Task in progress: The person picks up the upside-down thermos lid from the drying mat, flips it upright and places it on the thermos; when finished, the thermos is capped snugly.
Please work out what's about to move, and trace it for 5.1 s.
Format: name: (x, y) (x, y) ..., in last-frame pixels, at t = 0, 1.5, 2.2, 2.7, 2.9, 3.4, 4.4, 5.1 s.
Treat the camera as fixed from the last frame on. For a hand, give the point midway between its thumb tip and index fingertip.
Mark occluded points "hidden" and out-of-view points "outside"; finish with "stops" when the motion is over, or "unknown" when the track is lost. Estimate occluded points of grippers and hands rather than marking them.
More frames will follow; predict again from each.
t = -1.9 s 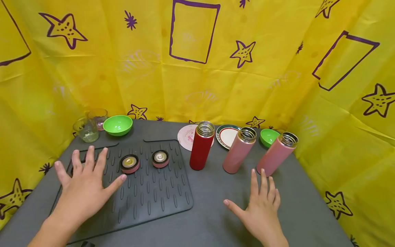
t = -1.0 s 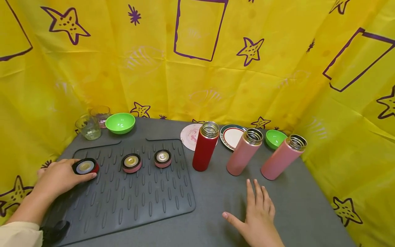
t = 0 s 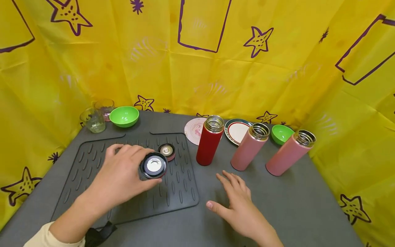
red thermos lid: (154, 165) (198, 181) (182, 168) (174, 163) (175, 162) (183, 160) (229, 161) (235, 166)
red thermos body: (209, 141) (209, 141) (209, 141) (210, 140) (211, 140) (217, 159) (221, 196) (220, 194)
left hand: (152, 170) (199, 183) (184, 171) (174, 166) (176, 164) (184, 163) (231, 166) (237, 171)
right hand: (210, 189) (205, 181) (213, 156) (201, 152) (201, 154) (205, 174) (210, 200) (210, 198)

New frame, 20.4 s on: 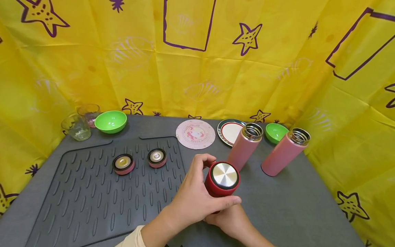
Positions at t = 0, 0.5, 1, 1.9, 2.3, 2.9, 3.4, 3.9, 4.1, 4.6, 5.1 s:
red thermos lid: (223, 178) (224, 178) (224, 178) (224, 177) (223, 176) (223, 176) (224, 175) (217, 147) (214, 134) (211, 126) (210, 126)
red thermos body: (214, 193) (212, 193) (214, 193) (212, 201) (214, 192) (212, 192) (214, 194) (208, 170) (206, 157) (203, 148) (203, 149)
left hand: (226, 180) (228, 180) (227, 180) (226, 181) (229, 181) (229, 180) (189, 169) (153, 173) (153, 180) (152, 190) (132, 171)
right hand: (203, 213) (203, 211) (204, 211) (203, 210) (205, 212) (203, 208) (204, 208) (201, 183) (200, 170) (198, 161) (206, 166)

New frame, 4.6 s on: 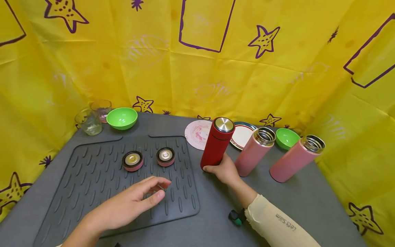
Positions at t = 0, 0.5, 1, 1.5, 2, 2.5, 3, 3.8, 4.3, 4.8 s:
pink thermos lid: (133, 161) (133, 161) (133, 160) (134, 160) (178, 183) (192, 197) (200, 188) (189, 193) (184, 189) (185, 188)
left hand: (163, 190) (144, 169) (129, 161) (130, 161) (173, 185) (188, 200) (192, 190) (188, 198) (182, 193) (184, 193)
right hand: (207, 162) (215, 167) (213, 195) (209, 198) (196, 192) (188, 200) (200, 188) (240, 174) (246, 164) (244, 164)

